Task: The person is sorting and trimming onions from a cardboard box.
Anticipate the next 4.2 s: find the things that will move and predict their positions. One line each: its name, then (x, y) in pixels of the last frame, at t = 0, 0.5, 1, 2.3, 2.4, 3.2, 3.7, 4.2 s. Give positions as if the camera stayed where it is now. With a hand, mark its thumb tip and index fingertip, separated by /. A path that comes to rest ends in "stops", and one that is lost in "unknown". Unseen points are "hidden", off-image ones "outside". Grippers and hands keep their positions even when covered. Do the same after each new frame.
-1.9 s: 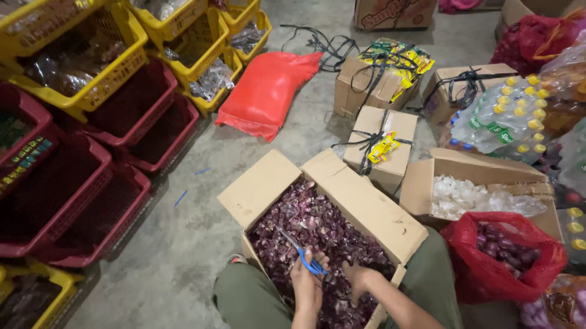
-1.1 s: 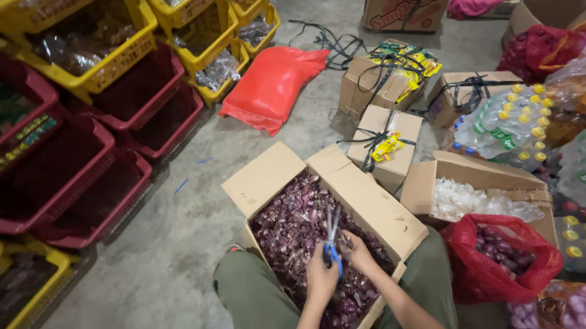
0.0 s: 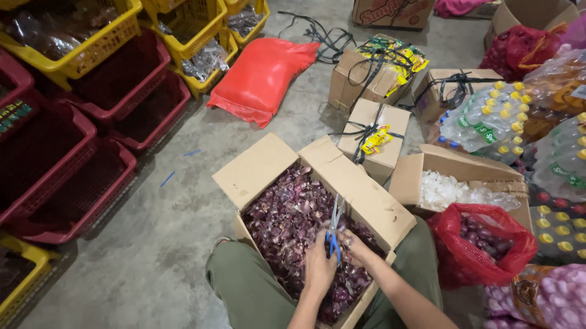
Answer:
blue-handled scissors: (333, 233) (308, 226) (321, 228) (341, 238) (341, 238) (334, 235) (340, 237) (330, 232)
small red onion: (343, 238) (339, 236) (332, 233) (357, 224) (357, 224) (359, 218) (354, 214) (347, 224)
left hand: (335, 251)/(331, 232) (327, 238)/(313, 224) (338, 243)/(318, 222) (338, 260)/(337, 235) (337, 259)/(336, 233) (341, 251)/(332, 231) (340, 255)/(334, 228) (342, 250)/(335, 230)
right hand: (334, 233)/(329, 232) (336, 262)/(335, 231) (338, 237)/(334, 230) (355, 228)/(352, 220) (355, 229)/(351, 221) (367, 214)/(359, 208) (366, 215)/(354, 206) (353, 228)/(349, 214)

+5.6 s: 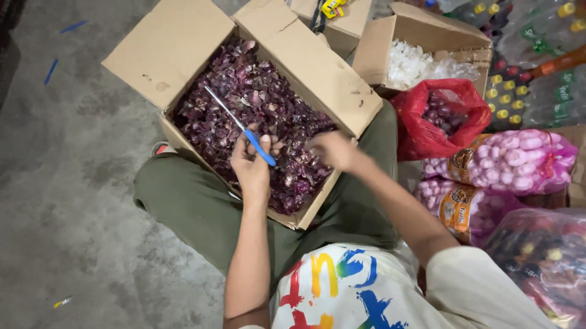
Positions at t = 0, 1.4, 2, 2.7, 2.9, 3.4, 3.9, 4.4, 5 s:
blue-handled scissors: (244, 131) (305, 142) (290, 137) (301, 139) (304, 141) (304, 141) (303, 139) (274, 132) (260, 132)
small red onion: hidden (322, 109) (315, 116) (313, 123) (316, 126) (317, 124) (314, 118) (311, 130) (286, 140)
left hand: (267, 137)/(259, 125) (302, 164)/(296, 136) (296, 154)/(286, 133) (297, 162)/(290, 132) (297, 163)/(296, 137) (299, 164)/(296, 135) (301, 161)/(294, 134) (289, 147)/(283, 130) (290, 147)/(272, 129)
right hand: (318, 151)/(306, 149) (335, 106)/(320, 99) (308, 130)/(308, 106) (316, 133)/(310, 124) (317, 135)/(307, 124) (322, 127)/(313, 116) (320, 126)/(321, 110) (308, 140)/(308, 119) (296, 145)/(297, 139)

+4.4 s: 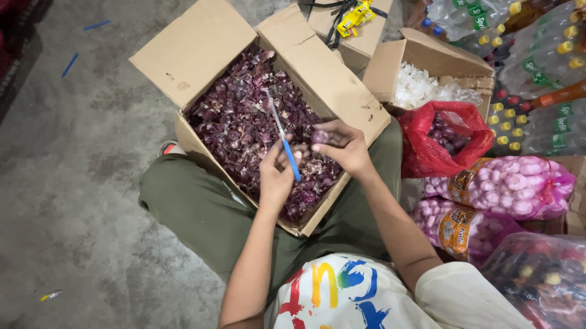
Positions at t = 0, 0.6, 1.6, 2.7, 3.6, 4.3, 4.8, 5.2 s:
blue-handled scissors: (284, 138) (270, 137) (284, 138) (196, 149) (194, 144) (232, 132) (295, 138) (315, 144)
small red onion: (320, 138) (296, 147) hidden hidden hidden hidden hidden hidden
left hand: (298, 154)/(292, 136) (299, 154)/(282, 135) (306, 150)/(300, 141) (221, 143)/(212, 137) (219, 143)/(210, 136) (251, 137)/(242, 130) (301, 155)/(290, 134) (316, 165)/(312, 141)
right hand: (317, 148)/(318, 128) (306, 152)/(306, 146) (423, 112)/(429, 105) (285, 193)/(275, 186) (325, 137)/(312, 118) (275, 160)/(263, 152) (326, 116)/(323, 100) (339, 113)/(335, 104)

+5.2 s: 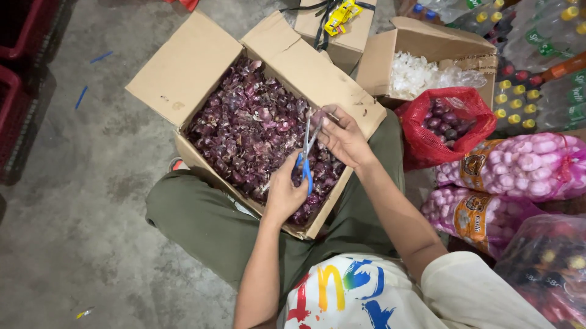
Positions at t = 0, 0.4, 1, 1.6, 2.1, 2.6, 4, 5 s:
blue-handled scissors: (306, 153) (304, 154) (296, 152) (305, 153) (301, 150) (304, 153) (269, 144) (218, 150)
small red onion: (320, 118) (313, 132) (313, 134) (316, 119) (311, 133) (314, 130) (329, 129) hidden
left hand: (309, 173)/(302, 150) (312, 173)/(300, 150) (309, 172)/(307, 153) (308, 174)/(301, 149) (305, 171)/(294, 153) (305, 174)/(299, 147) (287, 158)/(278, 140) (242, 153)/(230, 143)
right hand: (326, 120)/(322, 112) (314, 140)/(309, 125) (314, 142)/(313, 124) (326, 127)/(320, 112) (314, 141)/(308, 122) (326, 127)/(312, 123) (321, 141)/(320, 125) (282, 154)/(280, 154)

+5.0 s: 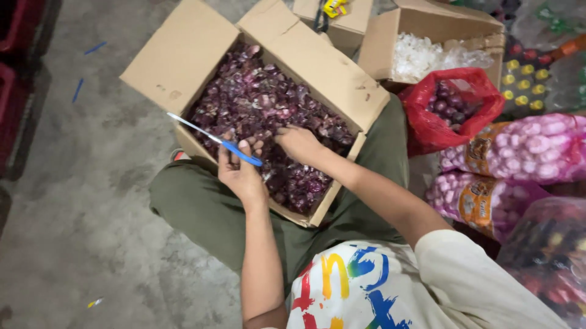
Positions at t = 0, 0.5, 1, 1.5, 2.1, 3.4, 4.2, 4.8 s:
blue-handled scissors: (218, 141) (242, 132) (298, 137) (299, 138) (298, 139) (266, 134) (267, 135) (305, 149)
small red onion: hidden (291, 137) (307, 100) (309, 115) (311, 117) (293, 136) (291, 140) (318, 124)
left hand: (242, 143)/(230, 132) (259, 142)/(247, 128) (301, 157)/(291, 131) (299, 158)/(295, 138) (301, 161)/(290, 131) (287, 147)/(275, 129) (285, 144)/(279, 132) (305, 171)/(303, 149)
right hand: (284, 143)/(281, 143) (290, 145)/(287, 139) (315, 109)/(306, 93) (313, 119)/(307, 108) (316, 114)/(306, 118) (300, 144)/(295, 137) (293, 147)/(287, 132) (317, 133)/(315, 118)

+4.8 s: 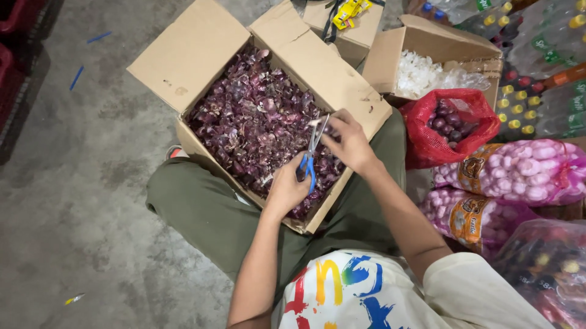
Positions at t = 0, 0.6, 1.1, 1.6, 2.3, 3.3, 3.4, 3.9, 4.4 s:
blue-handled scissors: (311, 153) (307, 151) (252, 142) (224, 149) (278, 143) (303, 147) (305, 148) (305, 152) (308, 153)
small red onion: hidden hidden hidden hidden (306, 111) (317, 122) (318, 125) (321, 121) (328, 126)
left hand: (310, 174)/(309, 153) (310, 170)/(303, 151) (278, 150)/(271, 135) (237, 148)/(234, 138) (288, 159)/(273, 137) (307, 166)/(297, 143) (308, 166)/(301, 141) (311, 170)/(302, 148) (308, 172)/(305, 150)
right hand: (323, 138)/(322, 123) (315, 150)/(311, 134) (369, 116)/(367, 114) (355, 124)/(351, 108) (311, 113)/(302, 99) (325, 124)/(316, 114) (325, 124)/(314, 116) (321, 131)/(321, 114) (333, 120)/(327, 119)

